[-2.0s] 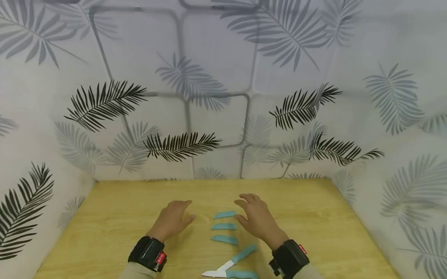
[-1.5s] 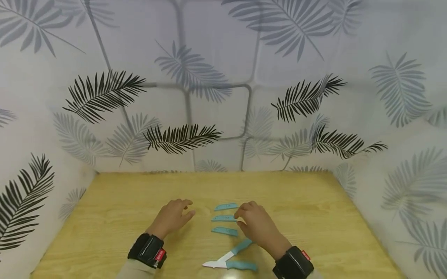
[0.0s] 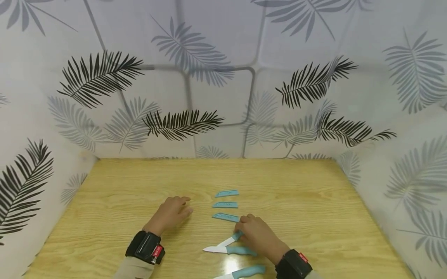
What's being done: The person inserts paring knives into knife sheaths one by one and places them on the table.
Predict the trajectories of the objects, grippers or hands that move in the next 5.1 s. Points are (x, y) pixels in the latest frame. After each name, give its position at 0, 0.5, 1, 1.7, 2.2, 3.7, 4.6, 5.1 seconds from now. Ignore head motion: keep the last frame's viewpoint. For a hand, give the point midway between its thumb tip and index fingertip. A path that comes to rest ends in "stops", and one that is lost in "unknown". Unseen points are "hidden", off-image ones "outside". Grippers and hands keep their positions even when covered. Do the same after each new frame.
paring knife with teal handle: (235, 238) (234, 235) (234, 234) (232, 223) (231, 214) (235, 215) (240, 218) (239, 221)
left hand: (196, 199) (197, 198) (201, 200) (204, 201) (203, 204) (234, 209) (235, 213) (237, 215)
right hand: (238, 229) (238, 228) (238, 227) (236, 219) (237, 211) (241, 211) (246, 215) (245, 217)

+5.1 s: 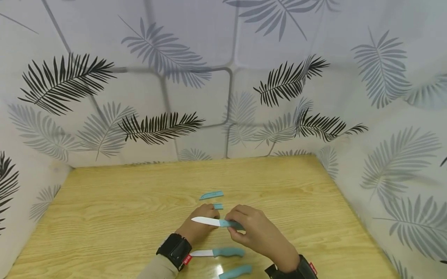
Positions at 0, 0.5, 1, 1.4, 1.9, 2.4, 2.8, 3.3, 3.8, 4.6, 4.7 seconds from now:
teal knife sheath: hidden hidden (206, 213) (199, 210) (188, 209) (184, 212) (180, 211) (180, 220) (181, 222) (185, 224) (186, 224)
left hand: (221, 216) (219, 213) (212, 207) (206, 206) (197, 205) (192, 208) (189, 208) (190, 215) (191, 218) (194, 221) (195, 221)

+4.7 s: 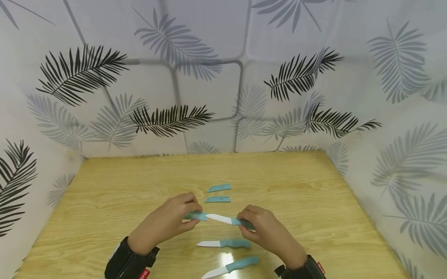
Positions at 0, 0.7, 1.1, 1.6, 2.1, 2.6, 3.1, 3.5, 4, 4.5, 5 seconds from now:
paring knife with teal handle: (233, 221) (233, 222) (232, 223) (230, 223) (228, 223) (226, 224) (224, 224) (221, 223) (222, 221) (239, 213) (263, 212)
teal knife sheath: (196, 215) (197, 217) (199, 218) (200, 219) (205, 219) (209, 222) (209, 223) (207, 221) (208, 220) (223, 202) (250, 199)
left hand: (203, 213) (204, 214) (206, 215) (208, 215) (212, 215) (216, 218) (216, 218) (214, 217) (216, 214) (205, 196) (199, 198)
right hand: (238, 217) (238, 218) (237, 218) (234, 218) (233, 218) (231, 219) (229, 218) (225, 218) (227, 217) (242, 212) (263, 212)

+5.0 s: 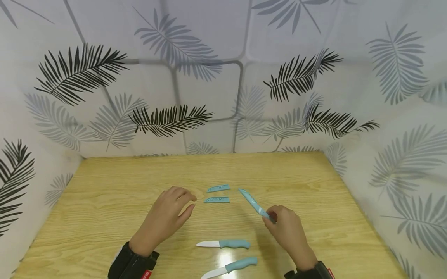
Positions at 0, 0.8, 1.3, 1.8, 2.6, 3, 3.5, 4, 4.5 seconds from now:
paring knife with teal handle: (263, 212) (293, 227) (294, 233) (295, 239) stops
teal knife sheath: (249, 199) (283, 210) (286, 217) (286, 221) stops
left hand: (199, 198) (201, 200) (202, 201) (202, 203) (203, 205) (203, 206) (203, 207) (200, 208) (198, 210)
right hand: (262, 212) (289, 226) (292, 231) (292, 236) (291, 236) (291, 235) (283, 214) (256, 207) (235, 214)

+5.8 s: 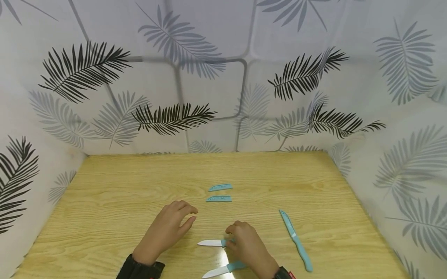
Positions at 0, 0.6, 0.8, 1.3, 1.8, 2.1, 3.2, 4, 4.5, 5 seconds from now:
paring knife with teal handle: (224, 243) (224, 242) (224, 243) (224, 241) (224, 242) (224, 241) (228, 232) (230, 227) (232, 223) (235, 221)
left hand: (200, 210) (198, 211) (199, 212) (198, 212) (198, 213) stops
right hand: (227, 232) (227, 237) (228, 236) (227, 237) (227, 237) (227, 237) (231, 228) (232, 225) (234, 221) (238, 219)

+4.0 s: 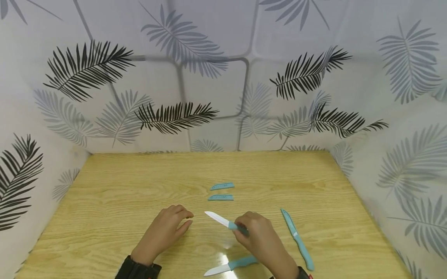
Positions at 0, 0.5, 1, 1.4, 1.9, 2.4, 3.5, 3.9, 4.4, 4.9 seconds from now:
paring knife with teal handle: (232, 226) (233, 221) (237, 219) (237, 219) (239, 218) (241, 220) (243, 225) stops
left hand: (196, 214) (194, 215) (196, 213) (199, 208) (210, 194) (218, 193) (226, 196) stops
right hand: (234, 223) (236, 220) (239, 218) (240, 216) (242, 217) (243, 217) (246, 221) stops

